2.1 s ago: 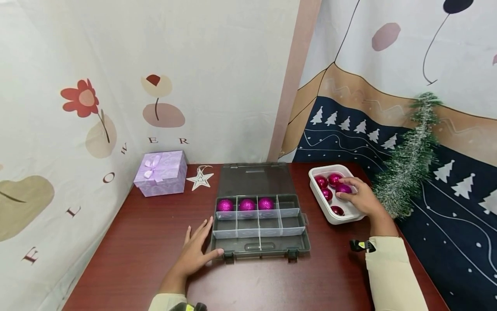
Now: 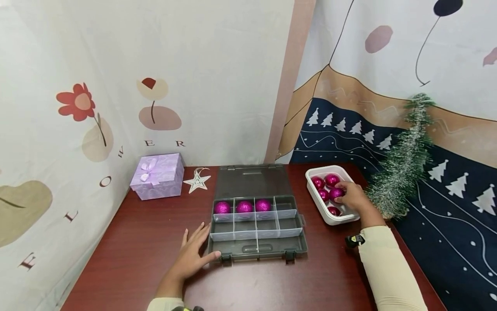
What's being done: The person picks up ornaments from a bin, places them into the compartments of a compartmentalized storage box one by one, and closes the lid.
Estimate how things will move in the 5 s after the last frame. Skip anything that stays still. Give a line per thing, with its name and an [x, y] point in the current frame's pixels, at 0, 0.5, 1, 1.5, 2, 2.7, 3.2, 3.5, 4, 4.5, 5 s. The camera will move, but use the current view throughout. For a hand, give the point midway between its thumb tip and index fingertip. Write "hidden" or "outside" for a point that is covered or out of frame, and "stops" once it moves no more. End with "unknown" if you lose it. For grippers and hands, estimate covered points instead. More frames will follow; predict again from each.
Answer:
glittery magenta ball ornament: [337, 194] [340, 195] [341, 190] [339, 188] [332, 184] [318, 184] [303, 189] [298, 192] [291, 194] [291, 194] [288, 199]
right hand: [330, 194] [334, 194] [336, 188] [336, 185] [325, 185] [313, 183] [299, 188] [293, 189] [287, 191] [287, 189] [284, 194]

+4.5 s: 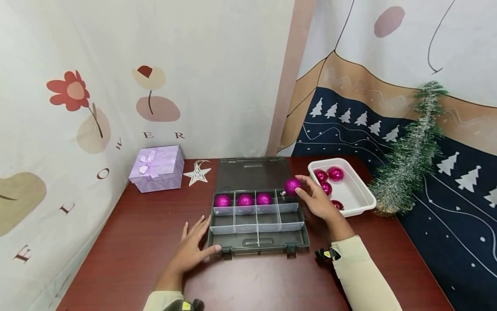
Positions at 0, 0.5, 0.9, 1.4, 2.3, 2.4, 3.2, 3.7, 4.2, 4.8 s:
glittery magenta ball ornament: [293, 187] [289, 192] [288, 194] [286, 196] stops
right hand: [289, 183] [286, 188] [284, 190] [282, 193] [282, 193] [282, 191] [313, 176] [321, 176] [320, 183] [319, 187]

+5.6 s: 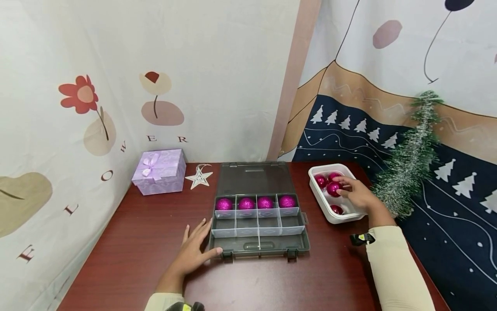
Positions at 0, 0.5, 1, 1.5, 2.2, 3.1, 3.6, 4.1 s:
shiny pink ball ornament: [334, 189] [338, 184] [339, 181] [327, 182] [310, 185] [284, 189] [270, 194] [257, 198]
right hand: [330, 186] [333, 182] [328, 182] [319, 181] [301, 183] [276, 188] [261, 194] [248, 198]

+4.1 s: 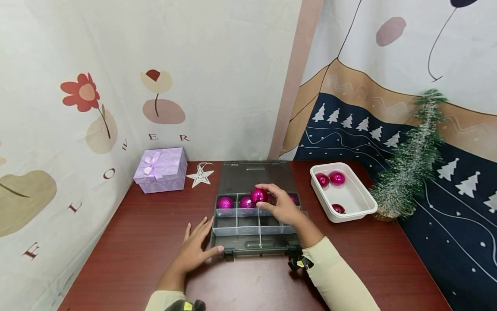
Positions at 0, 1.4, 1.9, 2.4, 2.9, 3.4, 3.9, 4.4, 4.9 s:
shiny pink ball ornament: [259, 197] [228, 212] [226, 217] [227, 219] stops
right hand: [249, 196] [218, 212] [217, 217] [217, 218] [225, 213] [251, 200] [287, 189] [323, 183] [329, 190]

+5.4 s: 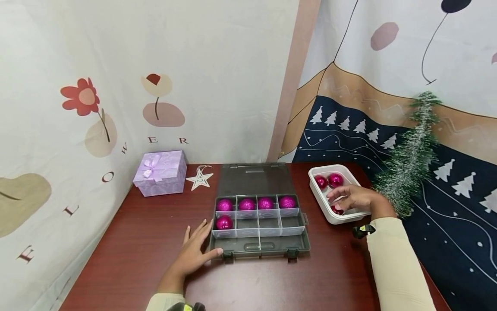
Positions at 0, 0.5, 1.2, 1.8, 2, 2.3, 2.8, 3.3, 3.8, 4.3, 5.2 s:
shiny pink ball ornament: [337, 210] [337, 208] [337, 206] [336, 198] [336, 196] [337, 193] [334, 191] [322, 190] [310, 193] [294, 197] [264, 204]
right hand: [326, 204] [327, 208] [327, 203] [330, 195] [331, 193] [331, 191] [328, 189] [318, 191] [304, 192] [288, 195] [255, 206]

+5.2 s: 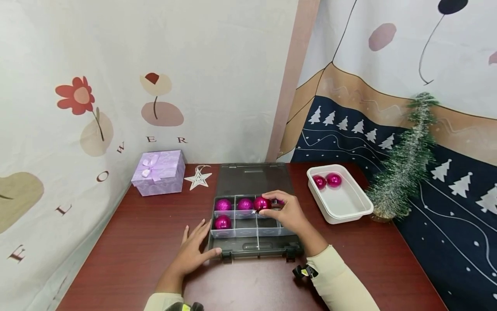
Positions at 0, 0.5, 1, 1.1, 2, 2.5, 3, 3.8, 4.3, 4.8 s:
shiny pink ball ornament: [262, 204] [251, 209] [247, 213] [247, 214] [246, 219] stops
right hand: [254, 205] [242, 211] [238, 215] [237, 216] [236, 219] [236, 220] [240, 219] [272, 201] [298, 187] [313, 179]

